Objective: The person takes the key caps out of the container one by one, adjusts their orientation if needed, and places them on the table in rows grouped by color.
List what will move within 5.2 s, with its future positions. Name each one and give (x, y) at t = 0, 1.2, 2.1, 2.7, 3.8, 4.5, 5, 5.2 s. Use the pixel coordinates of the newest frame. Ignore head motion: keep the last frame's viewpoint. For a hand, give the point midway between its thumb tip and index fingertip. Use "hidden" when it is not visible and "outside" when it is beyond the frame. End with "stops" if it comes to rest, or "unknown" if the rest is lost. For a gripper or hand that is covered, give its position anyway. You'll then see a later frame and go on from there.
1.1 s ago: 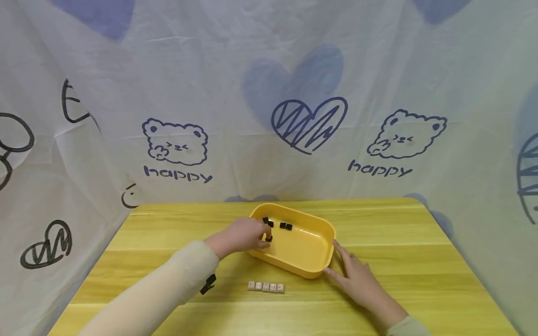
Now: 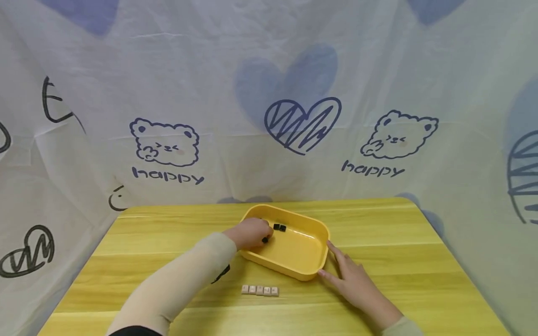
black key cap: (265, 240) (265, 252) (275, 297) stops
left hand: (263, 237) (265, 249) (272, 292) (274, 300) (274, 298) (274, 295) (278, 275) (278, 255)

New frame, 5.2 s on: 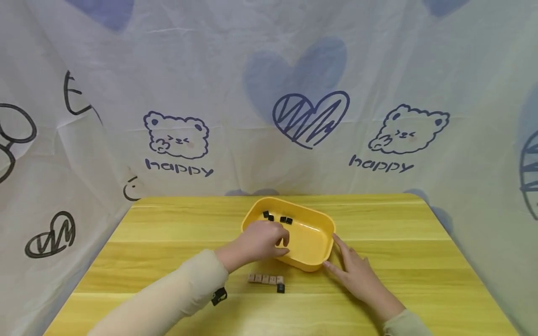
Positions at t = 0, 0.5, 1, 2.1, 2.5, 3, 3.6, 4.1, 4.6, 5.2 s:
black key cap: (271, 217) hidden hidden (275, 223) (276, 234) (277, 251) (269, 273) (267, 286) (271, 290) (271, 290)
left hand: (284, 246) (278, 222) (274, 216) (276, 222) (278, 233) (276, 249) (270, 270) (268, 281) (271, 285) (270, 286)

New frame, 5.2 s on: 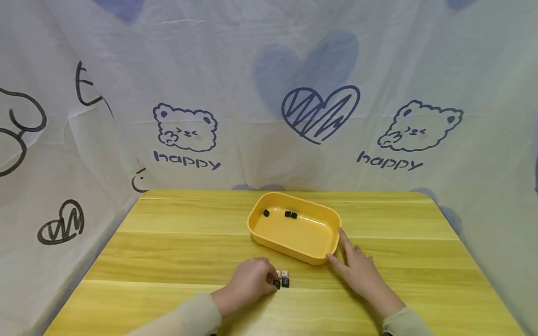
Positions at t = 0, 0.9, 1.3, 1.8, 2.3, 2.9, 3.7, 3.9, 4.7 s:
black key cap: (266, 213) (266, 213) (266, 213) hidden hidden hidden (265, 221) (267, 229) (270, 271)
left hand: (276, 278) (276, 267) (277, 230) (268, 213) (268, 211) (268, 210) (267, 221) (267, 227) (269, 267)

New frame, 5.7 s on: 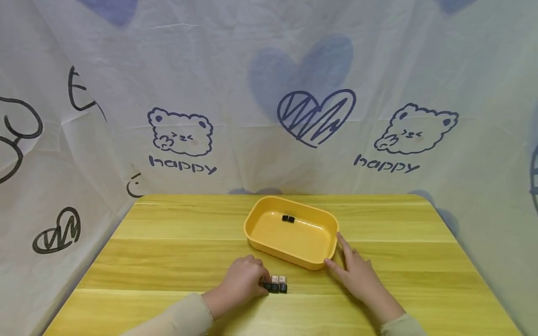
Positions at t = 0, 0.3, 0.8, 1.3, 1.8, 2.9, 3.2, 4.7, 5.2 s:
black key cap: (292, 219) (292, 219) (292, 219) (292, 219) (292, 219) (292, 219) (292, 219) (280, 231) (271, 230)
left hand: (267, 282) (267, 282) (270, 277) (265, 278) (265, 280) (281, 231) (283, 226) (279, 231) (275, 232)

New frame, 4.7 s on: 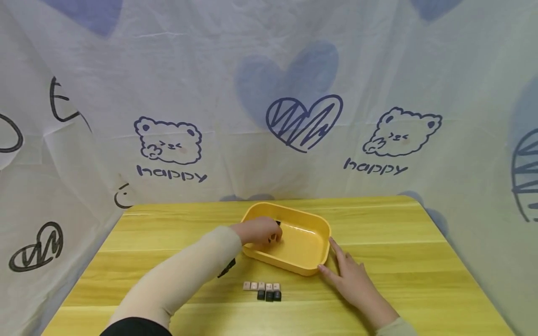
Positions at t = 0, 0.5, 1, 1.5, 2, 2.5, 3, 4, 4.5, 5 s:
black key cap: (272, 238) (263, 237) (255, 254) (251, 288) (252, 296) stops
left hand: (272, 238) (268, 239) (259, 254) (252, 283) (254, 293) (253, 291) (255, 289) (267, 241) (272, 227) (271, 225)

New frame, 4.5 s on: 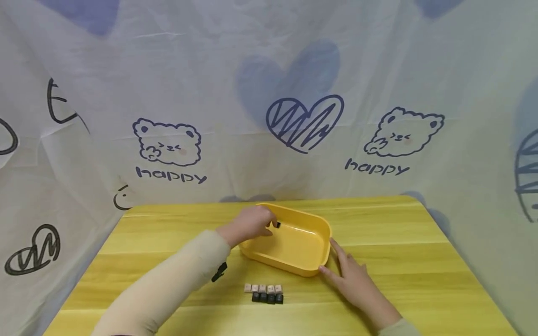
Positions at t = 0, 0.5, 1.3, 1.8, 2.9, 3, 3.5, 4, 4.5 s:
black key cap: (277, 224) (277, 225) (273, 236) (270, 244) (269, 264) (267, 269) (251, 286) (245, 296) (246, 298)
left hand: (272, 228) (271, 226) (269, 230) (266, 239) (269, 262) (266, 265) (250, 281) (245, 291) (244, 293)

